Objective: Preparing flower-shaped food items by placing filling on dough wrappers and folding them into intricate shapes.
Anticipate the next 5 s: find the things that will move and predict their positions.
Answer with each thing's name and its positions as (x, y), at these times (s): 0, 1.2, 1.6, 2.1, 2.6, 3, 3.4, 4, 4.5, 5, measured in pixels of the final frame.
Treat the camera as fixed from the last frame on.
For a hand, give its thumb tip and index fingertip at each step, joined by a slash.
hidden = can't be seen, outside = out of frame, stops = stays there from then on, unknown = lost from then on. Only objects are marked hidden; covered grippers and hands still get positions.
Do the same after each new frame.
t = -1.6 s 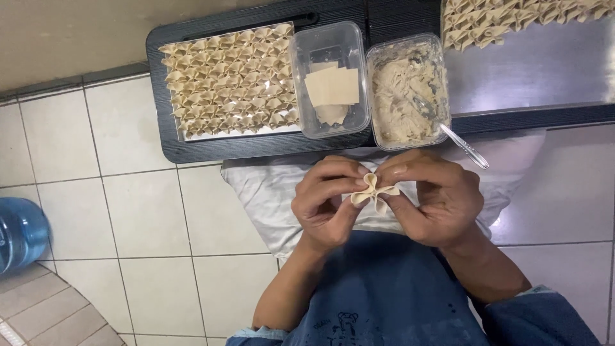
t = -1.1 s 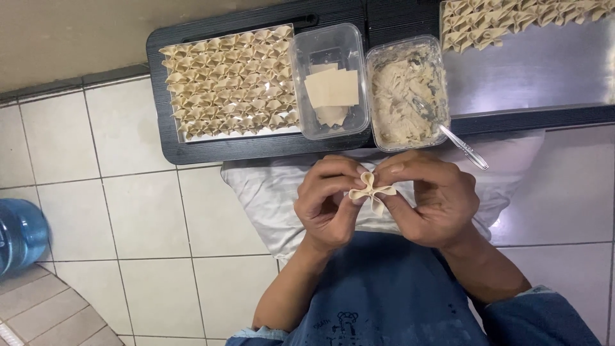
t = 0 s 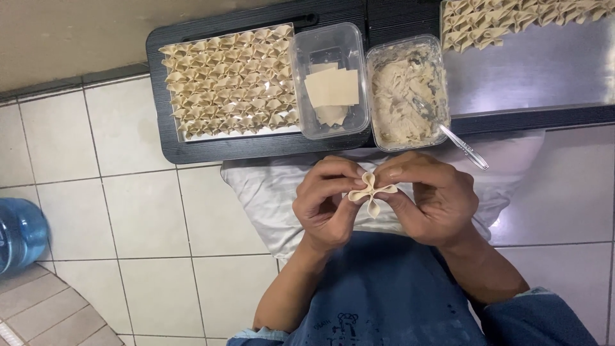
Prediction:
flower-shaped dumpling: (371, 192) (443, 151) (535, 57) (524, 32) (527, 27) (522, 29) stops
square dough wrapper: (337, 87) (337, 87) (337, 87) (337, 87) (337, 87) (337, 87) (337, 87) (337, 87) (337, 87) (353, 81)
left hand: (367, 191)/(365, 187) (431, 149)/(439, 136) (415, 148)/(423, 136) (412, 153)/(420, 145) (413, 154)/(420, 146) (407, 156)/(416, 146) (411, 158)/(418, 148) (352, 124)/(354, 108) (356, 101)/(338, 66) (355, 97)/(336, 68)
right hand: (375, 187)/(388, 174) (450, 151)/(446, 142) (542, 59)/(547, 49) (530, 32)/(531, 24) (528, 32)/(531, 20) (517, 40)/(536, 17) (516, 40)/(536, 17) (555, 92)/(564, 79) (517, 137)/(519, 126) (498, 147)/(499, 137)

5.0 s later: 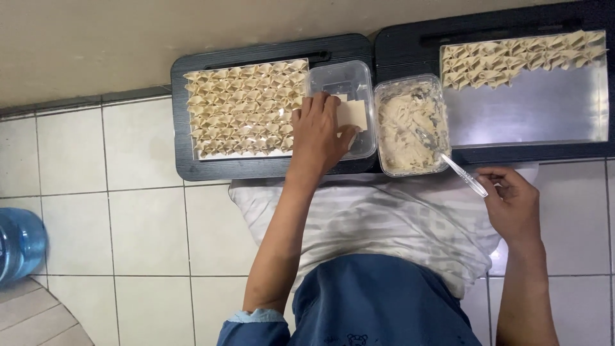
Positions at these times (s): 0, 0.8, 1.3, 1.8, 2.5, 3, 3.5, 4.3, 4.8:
square dough wrapper: (351, 115) (356, 115) (351, 137) (351, 143) (350, 144) (350, 145) (349, 144) (353, 145) (354, 144)
metal fork: (451, 163) (451, 163) (448, 151) (441, 150) (438, 146) (431, 134) (445, 119) (444, 125) (461, 122)
left hand: (353, 129)/(337, 103) (349, 129)/(347, 105) (353, 141)/(351, 139) (356, 149)/(357, 146) (357, 150)/(357, 147) (357, 150)/(357, 146) (357, 146)/(355, 146) stops
right hand: (480, 182)/(480, 173) (462, 208)/(461, 168) (450, 159)/(447, 148) (464, 153)/(449, 143) (442, 151)/(432, 141) (442, 133)/(433, 128) (462, 109)/(452, 112) (457, 116)/(448, 119) (482, 116)/(473, 117)

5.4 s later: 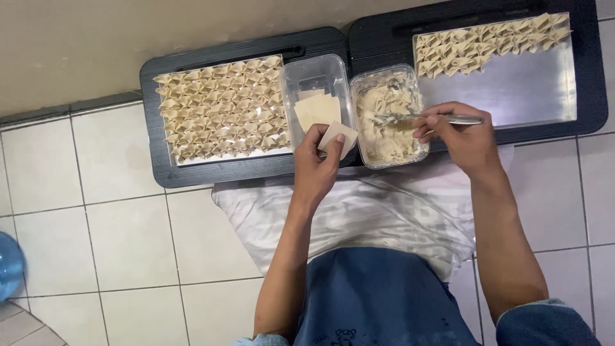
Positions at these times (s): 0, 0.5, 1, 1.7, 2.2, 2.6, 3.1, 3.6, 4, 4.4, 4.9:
square dough wrapper: (340, 138) (340, 139) (341, 138) (342, 140) (358, 151) (353, 148) stops
metal fork: (428, 118) (423, 110) (424, 110) (451, 103) (443, 130) (445, 142) (444, 159) (442, 155) (439, 164) (445, 161) (434, 171)
left hand: (341, 136)/(341, 136) (341, 137)/(341, 137) (341, 136)/(342, 136) (340, 137)/(341, 138) (346, 148)/(353, 147) (338, 152)/(346, 154) (339, 153)/(350, 161) (333, 152)/(352, 154) (339, 156)/(352, 153) (343, 157)/(355, 164) (335, 156)/(350, 153)
right hand: (430, 117)/(426, 113) (430, 98)/(420, 111) (427, 103)/(422, 108) (471, 95)/(464, 98) (465, 117)/(458, 120) (462, 142)/(451, 137) (460, 166)/(453, 160) (458, 166)/(453, 158) (456, 177)/(448, 169) (458, 170)/(449, 164) (452, 183)/(442, 174)

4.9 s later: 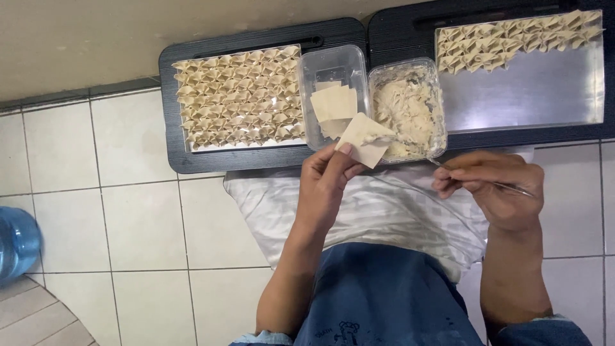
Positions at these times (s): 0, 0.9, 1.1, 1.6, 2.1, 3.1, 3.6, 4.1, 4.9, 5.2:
left hand: (347, 151)/(363, 149) (352, 153)/(372, 151) (354, 153)/(373, 146) (357, 153)/(375, 153) (349, 152)/(369, 149) (355, 148)/(370, 147) (349, 148)/(368, 148) (354, 151)/(364, 168) (349, 149)/(366, 160) (348, 149)/(367, 155)
right hand: (467, 183)/(457, 174) (472, 175)/(465, 160) (475, 175)/(472, 166) (478, 178)/(467, 173) (465, 180)/(462, 155) (476, 186)/(459, 174) (467, 177)/(457, 162) (479, 183)/(470, 170) (472, 184)/(463, 162) (469, 185)/(464, 168)

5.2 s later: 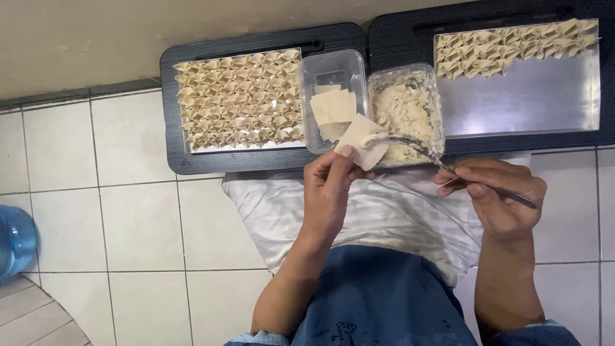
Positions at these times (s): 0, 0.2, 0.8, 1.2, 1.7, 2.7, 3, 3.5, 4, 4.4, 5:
square dough wrapper: (363, 142) (365, 141) (371, 154) (369, 154) (365, 147) (370, 147) (371, 154) (374, 153) (371, 150) (366, 145) (353, 136)
metal fork: (452, 172) (449, 170) (442, 174) (445, 170) (454, 168) (456, 178) (457, 178) (459, 174) (448, 170) (458, 169) (501, 164)
left hand: (348, 151)/(367, 157) (351, 154)/(371, 151) (351, 154)/(373, 155) (350, 154)/(372, 155) (348, 155)/(370, 155) (353, 158)/(367, 154) (356, 156)/(371, 154) (354, 153)/(371, 168) (349, 151)/(372, 156) (346, 147)/(369, 149) (334, 141)/(356, 145)
right hand: (469, 188)/(463, 171) (470, 186)/(463, 179) (472, 187)/(457, 180) (472, 185)/(460, 174) (474, 187)/(466, 171) (472, 195)/(467, 179) (483, 193)/(470, 183) (489, 185)/(474, 178) (478, 182)/(466, 172) (488, 183)/(477, 169) (526, 170)/(513, 158)

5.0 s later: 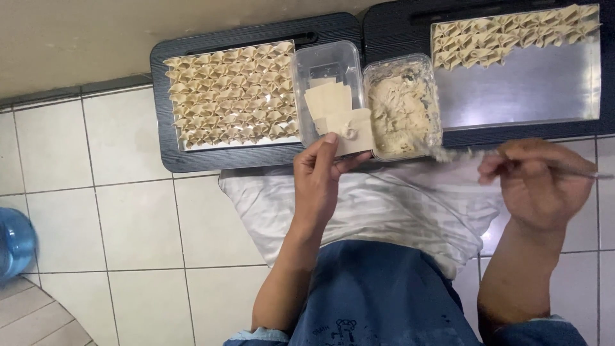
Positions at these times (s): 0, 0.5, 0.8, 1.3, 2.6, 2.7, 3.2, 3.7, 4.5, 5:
square dough wrapper: (350, 132) (338, 136) (344, 138) (348, 140) (355, 139) stops
metal fork: (500, 158) (450, 135) (437, 136) (441, 118) (479, 117) (475, 122) (457, 135) (446, 176) (443, 176) (432, 176)
left hand: (330, 137)/(353, 141) (321, 140)/(341, 141) (328, 143)/(346, 145) (331, 143)/(348, 143) (340, 142)/(355, 144) (343, 144)/(357, 146) (348, 147)/(361, 151) (347, 146)/(358, 160) (344, 147)/(356, 164) (341, 146)/(356, 165)
right hand: (525, 163)/(512, 151) (450, 133)/(444, 127) (439, 143)/(434, 132) (445, 109)/(438, 116) (501, 109)/(494, 109) (499, 113)/(490, 115) (479, 135)/(463, 130) (459, 193)/(453, 177) (451, 197)/(442, 182) (442, 201)/(437, 180)

